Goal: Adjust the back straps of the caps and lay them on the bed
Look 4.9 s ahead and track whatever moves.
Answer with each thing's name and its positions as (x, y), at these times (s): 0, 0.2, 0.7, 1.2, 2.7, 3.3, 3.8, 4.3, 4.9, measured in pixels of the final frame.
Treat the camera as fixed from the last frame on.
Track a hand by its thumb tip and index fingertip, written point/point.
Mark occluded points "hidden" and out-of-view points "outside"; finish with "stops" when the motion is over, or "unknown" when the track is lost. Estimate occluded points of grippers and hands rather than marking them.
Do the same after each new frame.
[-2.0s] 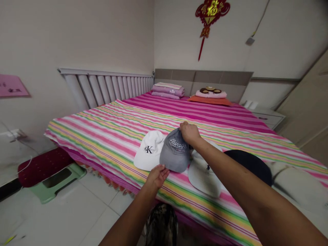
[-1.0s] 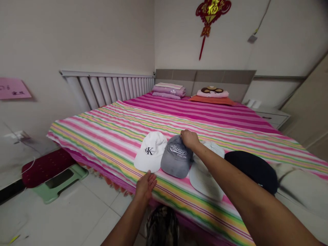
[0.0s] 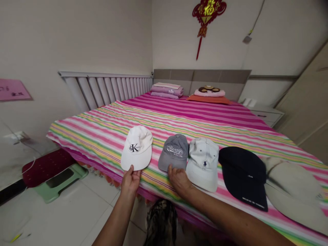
white CK cap: (137, 148) (141, 149) (189, 197) (207, 238) outside outside outside outside outside
left hand: (134, 165)/(130, 160) (136, 170)/(133, 162) (169, 230)/(174, 214) (180, 206)/(183, 201) (200, 227)/(198, 218) (214, 228)/(211, 221) (221, 225)/(221, 216) (227, 238)/(221, 223) (218, 236)/(214, 219)
right hand: (174, 174)/(169, 166) (174, 178)/(170, 172) (209, 192)/(199, 185) (241, 226)/(224, 219) outside outside outside (230, 238)/(235, 244) (228, 229)/(232, 242)

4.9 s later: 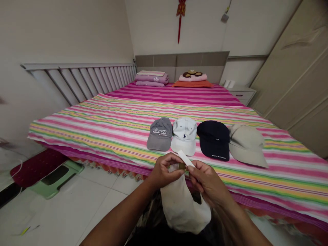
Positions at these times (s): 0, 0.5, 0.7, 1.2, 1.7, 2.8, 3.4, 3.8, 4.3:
white CK cap: (183, 203) (185, 208) (184, 209) (184, 209) (183, 210) (181, 208) stops
left hand: (184, 172)/(182, 164) (177, 170)/(175, 161) (175, 171)/(173, 162) (176, 172)/(173, 163) (176, 173)/(173, 164) (178, 176)/(179, 167) (178, 177)/(178, 168) (176, 177)/(177, 167) (181, 182)/(182, 171)
right hand: (188, 165)/(192, 173) (191, 166)/(194, 173) (190, 168)/(194, 174) (188, 170)/(194, 177) (187, 171)/(193, 177) (184, 172)/(189, 178) (183, 174)/(187, 178) (182, 175)/(185, 181) (181, 174)/(184, 182)

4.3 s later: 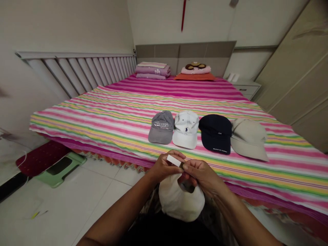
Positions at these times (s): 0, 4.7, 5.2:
white CK cap: (181, 195) hidden (200, 173)

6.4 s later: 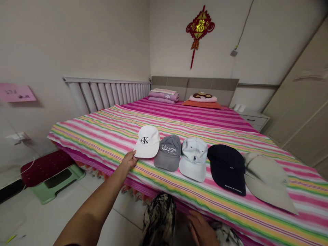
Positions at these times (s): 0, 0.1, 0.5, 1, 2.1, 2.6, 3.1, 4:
right hand: (193, 223)/(186, 216) (193, 223)/(186, 216) (193, 223)/(186, 217) (193, 211)/(190, 209) (202, 180)/(201, 180) (204, 180)/(205, 183) (197, 197)/(198, 202) (219, 227)/(221, 218)

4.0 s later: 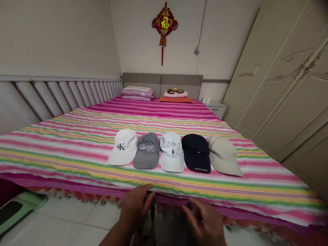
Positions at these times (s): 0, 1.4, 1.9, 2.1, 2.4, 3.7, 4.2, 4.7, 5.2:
beige cap: (224, 155) (225, 150) (216, 167) (198, 207) (189, 211) (183, 230) (178, 232) (180, 228) (189, 212)
left hand: (153, 194)/(152, 185) (162, 228)/(160, 225) (174, 178)/(176, 168) (176, 178)/(178, 172) (177, 188)/(179, 182) (176, 194)/(173, 198) (171, 186)/(172, 196) unknown
right hand: (187, 208)/(188, 200) (233, 166)/(237, 165) (209, 202)/(214, 198) unknown

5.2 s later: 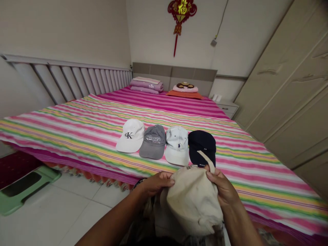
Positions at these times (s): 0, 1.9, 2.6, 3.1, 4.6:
gray lettered cap: (153, 141) (153, 141) (153, 141) (153, 141) (121, 141)
pale blue polo cap: (177, 145) (177, 145) (169, 161) (154, 144) (128, 149)
navy cap: (202, 146) (194, 124) (177, 144) (162, 127) (137, 131)
beige cap: (193, 202) (153, 178) (129, 166) (124, 169) (96, 144)
left hand: (174, 182)/(178, 184) (138, 198)/(145, 184) (119, 187)/(122, 175) (113, 191)/(117, 178) (87, 161)/(88, 151)
right hand: (205, 174)/(206, 172) (200, 142)/(200, 142) (182, 157)/(183, 157) (167, 144)/(166, 143) (138, 144)/(135, 150)

